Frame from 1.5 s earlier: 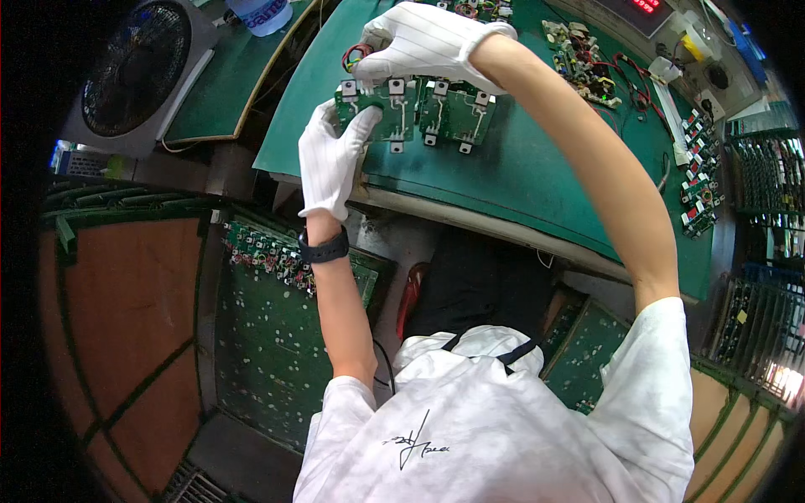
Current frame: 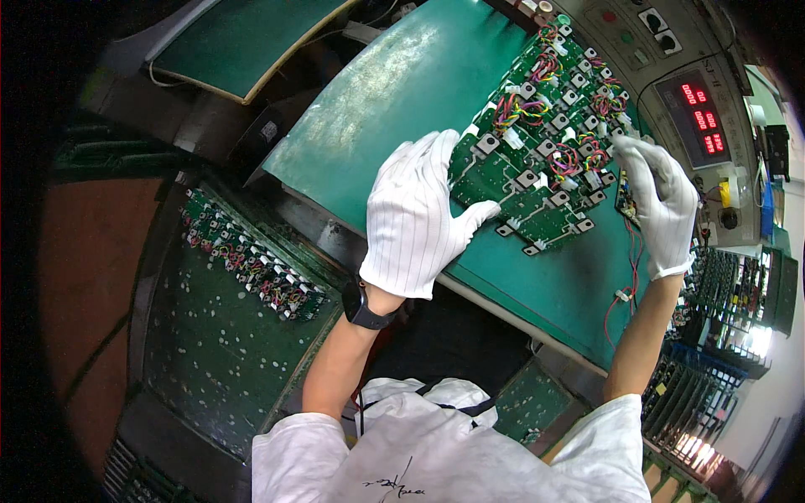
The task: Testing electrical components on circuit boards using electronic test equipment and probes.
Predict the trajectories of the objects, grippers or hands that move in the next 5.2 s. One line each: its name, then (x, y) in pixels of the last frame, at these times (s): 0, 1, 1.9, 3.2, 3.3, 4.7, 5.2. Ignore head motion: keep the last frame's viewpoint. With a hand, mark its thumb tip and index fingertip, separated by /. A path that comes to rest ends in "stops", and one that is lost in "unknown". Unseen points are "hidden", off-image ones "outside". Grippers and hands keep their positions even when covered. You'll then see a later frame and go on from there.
green circuit board with coiled wires: (485, 176) (471, 166) (459, 163) (473, 174) (472, 172) (486, 172) (492, 175)
left hand: (488, 213)/(454, 137) (480, 193)/(459, 132) (476, 171)/(428, 133) (487, 214)/(448, 128) (485, 214)/(447, 128) (493, 214)/(450, 130) (495, 215)/(453, 130)
right hand: (629, 155)/(622, 141) (546, 227)/(566, 219) (544, 225)/(557, 221) (551, 229)/(562, 222) (551, 229)/(562, 222) (499, 111)/(480, 94) (534, 115)/(530, 97)

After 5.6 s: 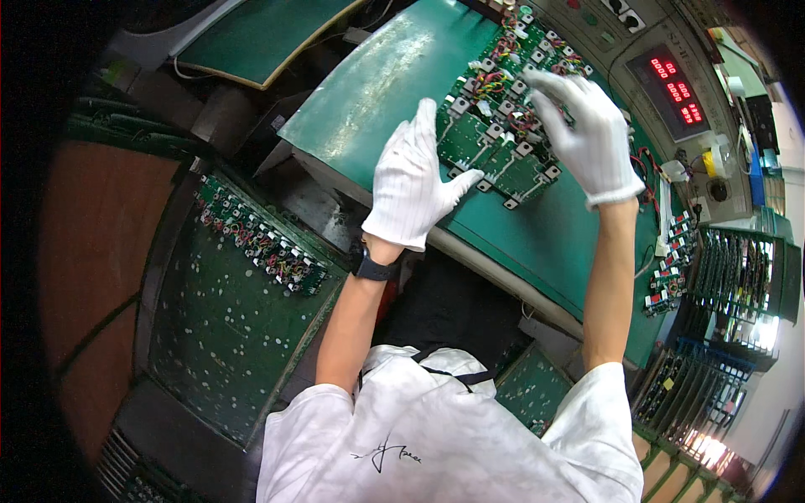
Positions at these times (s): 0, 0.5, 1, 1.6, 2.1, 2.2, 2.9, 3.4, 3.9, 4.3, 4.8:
left hand: (474, 177)/(424, 101) (463, 166)/(415, 91) (421, 67)/(452, 58) (448, 95)/(469, 73) (469, 145)/(437, 86) (464, 157)/(437, 98) (456, 153)/(429, 116) (456, 151)/(428, 116) (446, 146)/(409, 94) (410, 116)/(376, 73) (572, 225)/(581, 180)
right hand: (538, 100)/(532, 81) (586, 235)/(584, 223) (579, 208)/(582, 179) (527, 203)/(549, 187) (531, 198)/(550, 191) (533, 194)/(548, 193) unknown

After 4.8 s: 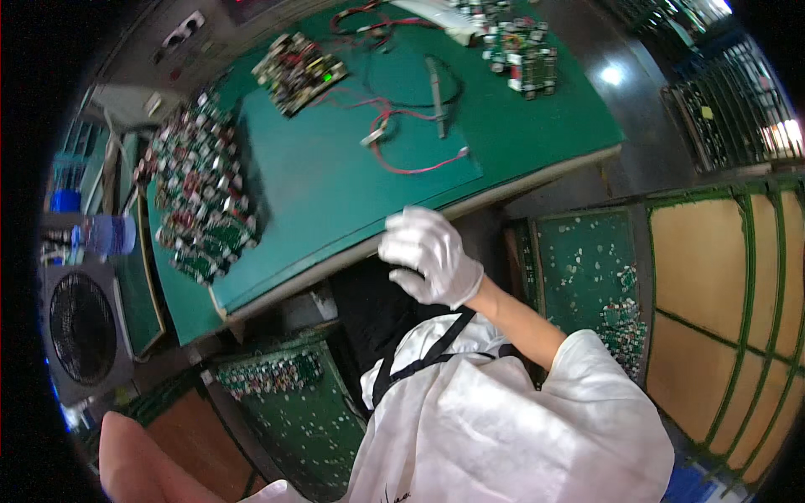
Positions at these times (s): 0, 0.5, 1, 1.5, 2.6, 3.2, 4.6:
green circuit board with red capacitors: (533, 70) (527, 70) (522, 131) (331, 177) (316, 167) (312, 161) (296, 183)
red power cable with white connector: (374, 136) (374, 136) (374, 136) hidden (355, 140) (332, 126) (310, 177)
left hand: (183, 292)/(169, 263) (237, 278)/(209, 247) (355, 228)/(311, 173) (369, 209)/(297, 149) (362, 170)/(347, 161) (347, 172)/(338, 161) (324, 198)/(326, 202)
right hand: (386, 277)/(383, 252) (507, 85)/(565, 61) (547, 122)/(498, 102) (394, 138)/(382, 104) (369, 130)/(365, 122) (345, 114)/(342, 111) (324, 158)/(310, 163)

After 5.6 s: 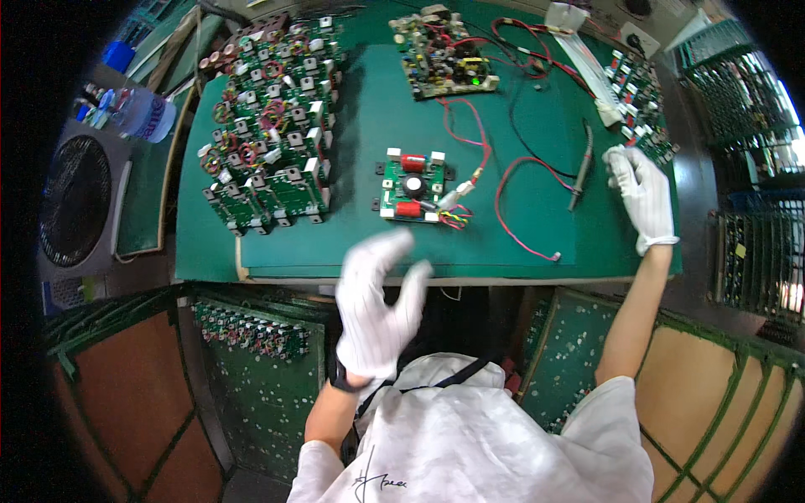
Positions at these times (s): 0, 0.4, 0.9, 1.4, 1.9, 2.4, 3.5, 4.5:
gray oscilloscope probe: (582, 170) (578, 158) (636, 166) (540, 182) (496, 180) (499, 194) (505, 195) (503, 206)
red test lead with clip: (499, 211) (492, 204) (486, 178) (424, 109) (417, 97) (424, 108) (426, 113) (423, 123)
left hand: (427, 277)/(409, 229) (550, 247)/(544, 240) (417, 300)/(420, 288) (378, 172)/(376, 163) (386, 185)/(383, 173) (394, 200)/(391, 183) (386, 199)/(385, 180) (396, 206)/(395, 187)
right hand: (605, 151)/(602, 158) (564, 162)/(576, 180) (635, 163)/(609, 165) (528, 172)/(517, 174) (478, 180)/(472, 168) (484, 193)/(474, 183) (485, 193)/(478, 190) (486, 205)/(480, 213)

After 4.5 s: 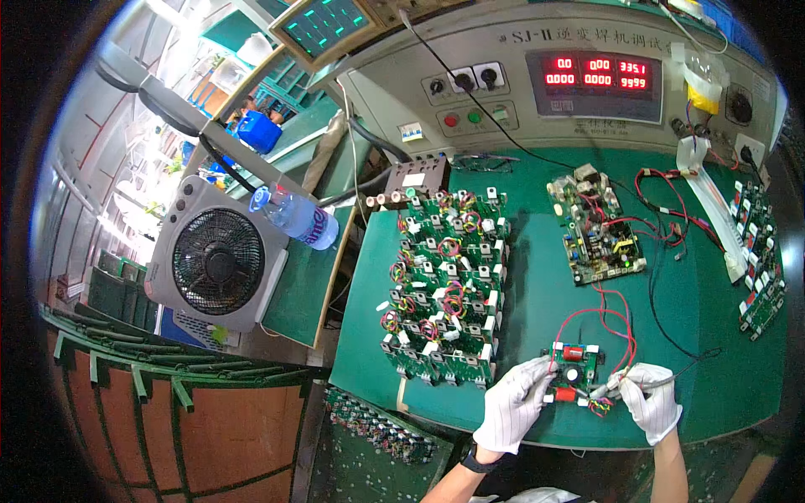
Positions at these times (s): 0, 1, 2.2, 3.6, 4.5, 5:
gray oscilloscope probe: (635, 386) (607, 337) (585, 335) (591, 343) (586, 357) (702, 324)
red test lead with clip: (581, 312) (547, 318) (551, 315) (555, 329) (557, 332) (680, 375)
left hand: (548, 377)/(550, 363) (540, 364)/(538, 350) (543, 366)/(540, 352) (538, 369)/(537, 356) (542, 372)/(540, 359) (686, 413)/(674, 407)
right hand: (622, 382)/(616, 387) (598, 346)/(598, 334) (563, 351)/(562, 343) (562, 367)/(565, 352) (562, 379)/(565, 368) (682, 295)/(688, 321)

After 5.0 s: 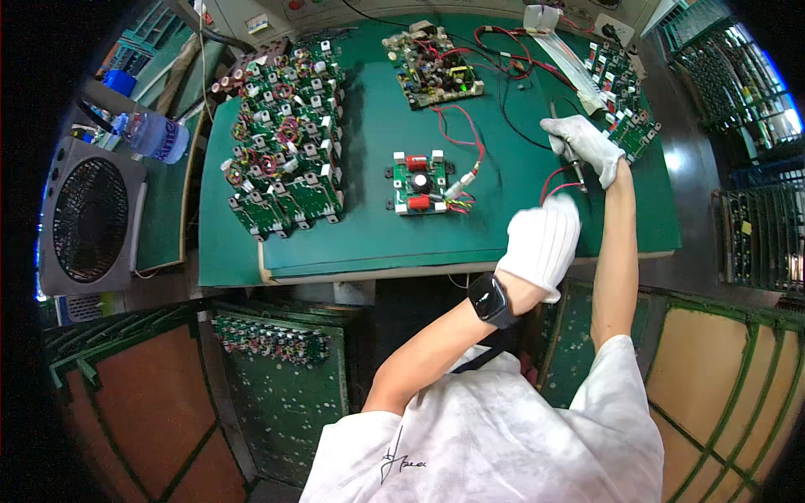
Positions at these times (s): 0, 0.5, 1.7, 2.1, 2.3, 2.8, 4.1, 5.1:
green circuit board with red capacitors: (419, 184) (419, 184) (417, 193) (408, 231) (248, 223) (229, 119) (252, 101) (253, 102)
gray oscilloscope probe: (569, 151) (540, 136) stops
red test lead with clip: (551, 180) hidden (587, 173) stops
red power cable with white connector: (468, 179) (468, 185) (511, 183) stops
left hand: (573, 226)/(557, 220) (444, 204)/(443, 188) (424, 238)/(422, 188) (418, 245)/(409, 211) (259, 242)/(239, 226) (216, 120)/(219, 116) (242, 106)/(227, 91) (241, 111)/(233, 103)
right hand: (540, 121)/(553, 149) (489, 180)/(477, 156) (453, 211)/(444, 191) (412, 216)/(411, 192) (469, 247)/(441, 130) (532, 253)/(530, 228) (561, 234)/(551, 235) (562, 233)/(550, 234)

